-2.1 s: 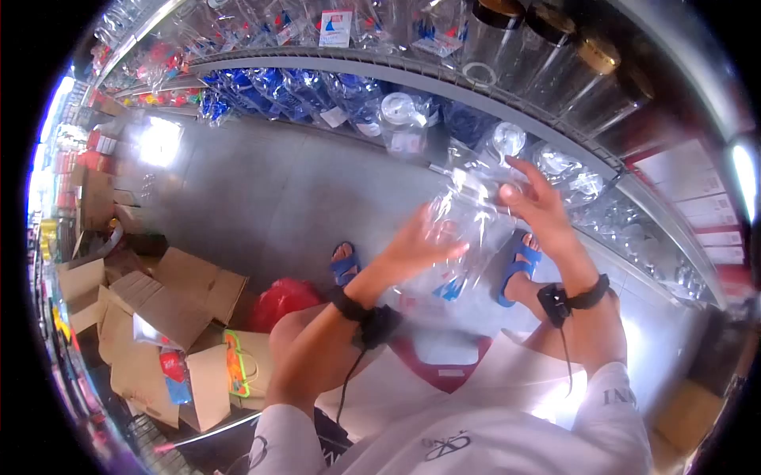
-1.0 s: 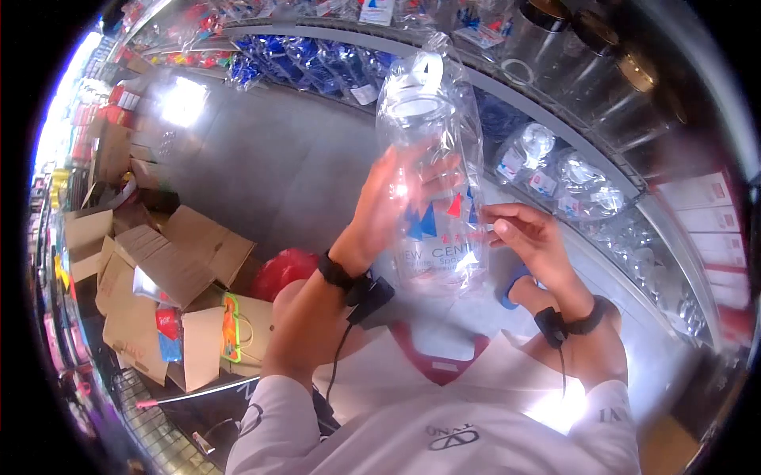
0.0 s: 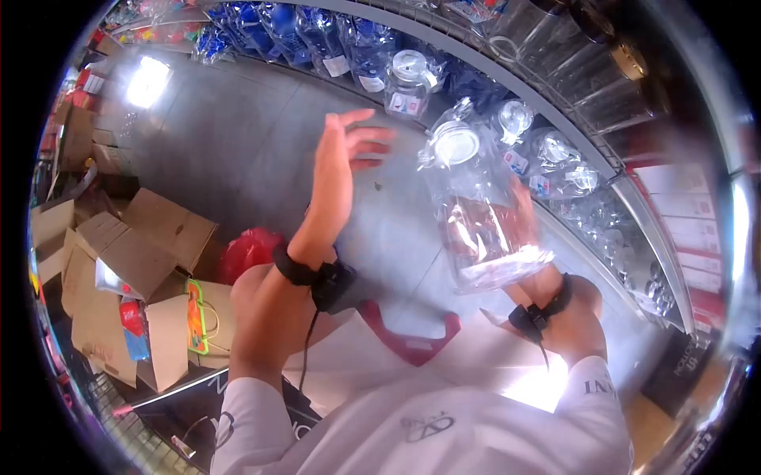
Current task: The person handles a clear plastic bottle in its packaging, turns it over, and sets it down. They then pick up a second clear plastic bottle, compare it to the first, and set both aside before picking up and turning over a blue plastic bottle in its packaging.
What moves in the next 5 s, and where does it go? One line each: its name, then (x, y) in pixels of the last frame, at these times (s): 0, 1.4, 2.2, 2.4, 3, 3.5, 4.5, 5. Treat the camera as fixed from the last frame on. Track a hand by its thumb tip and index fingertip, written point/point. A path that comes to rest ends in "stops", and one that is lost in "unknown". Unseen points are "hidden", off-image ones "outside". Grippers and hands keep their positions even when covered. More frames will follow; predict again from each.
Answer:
clear plastic bottle in wrapper: (478, 208) (460, 182) (476, 183) (496, 196) (460, 208) (441, 250) (452, 272) (449, 281)
left hand: (330, 117)/(376, 115) (464, 203)/(451, 145) (454, 184)/(449, 161) (457, 182)/(467, 172) (439, 187)/(427, 165) (426, 257)/(411, 244) (445, 276)/(440, 260) (456, 225)/(449, 209)
right hand: (514, 175)/(453, 199) (447, 240)/(486, 168) (470, 208)/(503, 160) (502, 179)/(506, 160) (446, 227)/(468, 171) (443, 276)/(439, 226) (458, 282)/(454, 264) (449, 300)/(446, 279)

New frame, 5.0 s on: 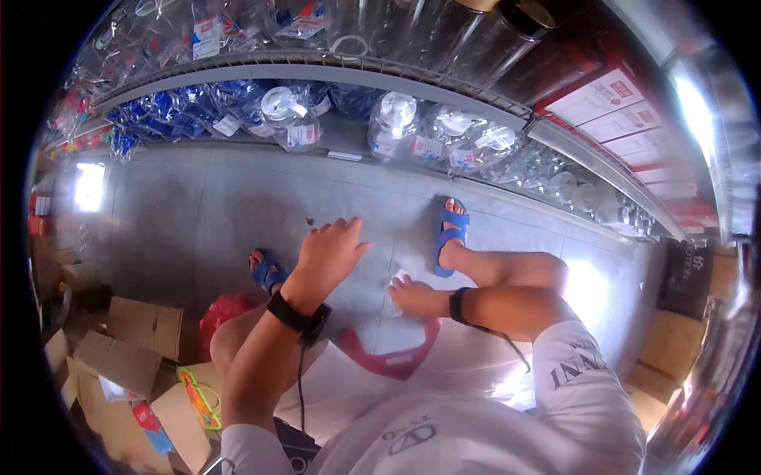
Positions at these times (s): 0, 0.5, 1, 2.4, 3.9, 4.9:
clear plastic bottle in wrapper: (391, 125) (391, 125) (391, 125) (331, 188) (315, 173) (255, 181)
clear plastic bottle in wrapper: (445, 133) (445, 133) (445, 133) (445, 133) (445, 133) (399, 149)
left hand: (366, 244)/(354, 232) (359, 246)/(348, 232) (348, 231)/(332, 217) (290, 190)/(311, 153) (309, 194)/(304, 166) (237, 181)/(233, 161)
right hand: (407, 309)/(395, 290) (408, 312)/(398, 294) (381, 156)/(396, 128) (373, 180)/(352, 180) (362, 181)/(367, 156) (405, 163)/(413, 126)

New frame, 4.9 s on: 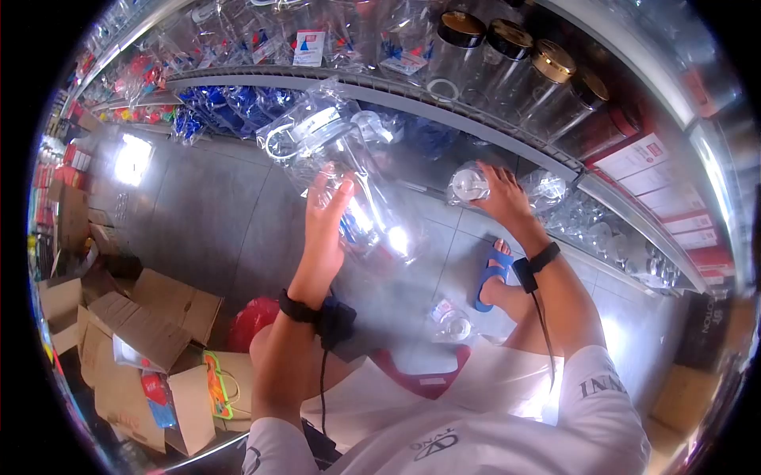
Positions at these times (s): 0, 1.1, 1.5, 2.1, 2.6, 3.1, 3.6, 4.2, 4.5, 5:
clear plastic bottle in wrapper: (351, 190) (386, 222) (387, 228) (386, 223) (379, 217) (326, 209) (374, 215) (380, 217) (376, 215) (284, 219)
clear plastic bottle in wrapper: (471, 186) (456, 248) (460, 237) (451, 233) (441, 211) (463, 213) (452, 219) (450, 219) (452, 216) (456, 219)
left hand: (345, 185)/(334, 167) (349, 193)/(399, 196) (345, 195)/(395, 196) (348, 200)/(389, 192) (337, 193)/(380, 184) (302, 195)/(347, 181) (341, 195)/(380, 186) (347, 196)/(373, 186) (346, 194)/(375, 186) (258, 209)/(311, 183)
right hand: (474, 199)/(485, 167) (475, 172)/(461, 181) (476, 185)/(465, 184) (463, 186)/(477, 199) (432, 221)/(442, 191) (492, 161)/(445, 175) (472, 172)/(431, 188) (454, 218)/(450, 193) (459, 220)/(454, 193) (480, 203)/(446, 190)

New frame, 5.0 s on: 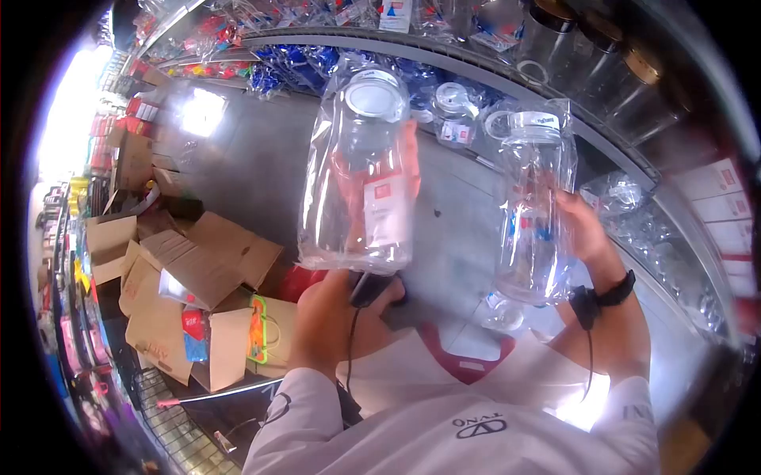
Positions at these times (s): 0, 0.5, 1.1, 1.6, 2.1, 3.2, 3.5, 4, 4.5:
clear plastic bottle in wrapper: (361, 176) (370, 176) (372, 173) (416, 167) (396, 140) (425, 187) (417, 186) (441, 178) (463, 201)
clear plastic bottle in wrapper: (535, 204) (534, 205) (537, 206) (577, 212) (599, 183) (545, 217) (549, 225) (533, 202) (533, 230)
left hand: (336, 162)/(394, 145) (330, 159)/(384, 140) (322, 171)/(375, 147) (361, 152)/(413, 131) (428, 174)/(388, 129) (409, 182)/(400, 142) (389, 161)/(411, 144) (434, 174)/(434, 162) (451, 185)/(443, 160)
right hand: (562, 192)/(528, 173) (564, 190)/(528, 174) (570, 188)/(529, 176) (604, 187)/(558, 168) (563, 232)/(594, 172) (570, 182)/(527, 191) (569, 185)/(516, 201) (534, 206)/(535, 181) (518, 226)/(529, 183)

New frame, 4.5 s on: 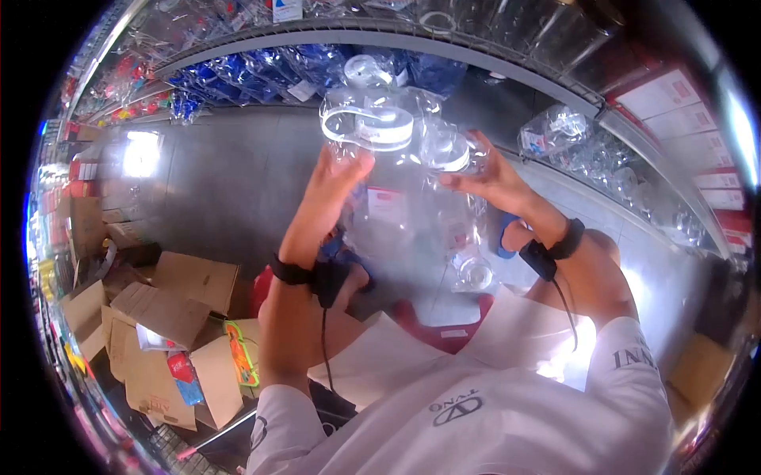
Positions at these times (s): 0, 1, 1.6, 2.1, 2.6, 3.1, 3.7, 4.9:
clear plastic bottle in wrapper: (378, 172) (421, 217) (418, 232) (443, 247) (448, 250) (450, 249) (433, 251) (433, 251)
clear plastic bottle in wrapper: (452, 184) (478, 202) (470, 196) (480, 209) (483, 207) (488, 217) (479, 226) (479, 226)
clear plastic bottle in wrapper: (554, 131) (554, 131) (554, 131) (554, 131) (554, 131) (554, 131) (554, 131) (533, 122)
left hand: (365, 159)/(356, 135) (415, 223)/(408, 212) (423, 238)/(420, 235) (434, 265)/(430, 261) (438, 269)/(440, 232) (440, 260)/(441, 233) (418, 208)/(411, 189) (405, 182)/(399, 171)
right hand: (448, 183)/(453, 136) (473, 208)/(478, 177) (484, 200)/(482, 184) (513, 232)/(509, 228) (484, 223)/(490, 187) (488, 227)/(484, 199) (512, 134)/(525, 129) (539, 132)/(556, 115)

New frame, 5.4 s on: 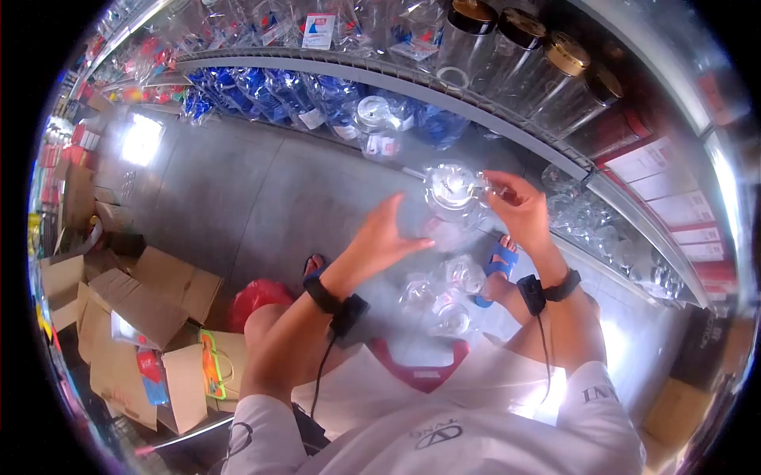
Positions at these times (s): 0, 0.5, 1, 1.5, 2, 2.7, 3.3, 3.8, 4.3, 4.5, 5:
clear plastic bottle in wrapper: (453, 202) (440, 209) (424, 174) (415, 175) (420, 173) (446, 181) (444, 208) (442, 208) (424, 222) (423, 228) (439, 189)
left hand: (423, 240)/(406, 193) (431, 221)/(418, 197) (424, 212)/(396, 161) (423, 214)/(391, 156) (425, 215)/(394, 158) (416, 226)/(394, 150) (383, 212)/(403, 175) (379, 208)/(402, 177) (390, 211)/(399, 164) (404, 226)/(407, 170) (433, 249)/(416, 183)
right hand: (490, 196)/(489, 175) (507, 157)/(497, 144) (459, 187)/(451, 177) (454, 200)/(452, 176) (458, 198)/(459, 176) (432, 242)/(435, 199) (430, 265)/(422, 244) (435, 270)/(426, 245) (477, 186)/(435, 198) (465, 195)/(433, 207) (471, 208)/(484, 174)

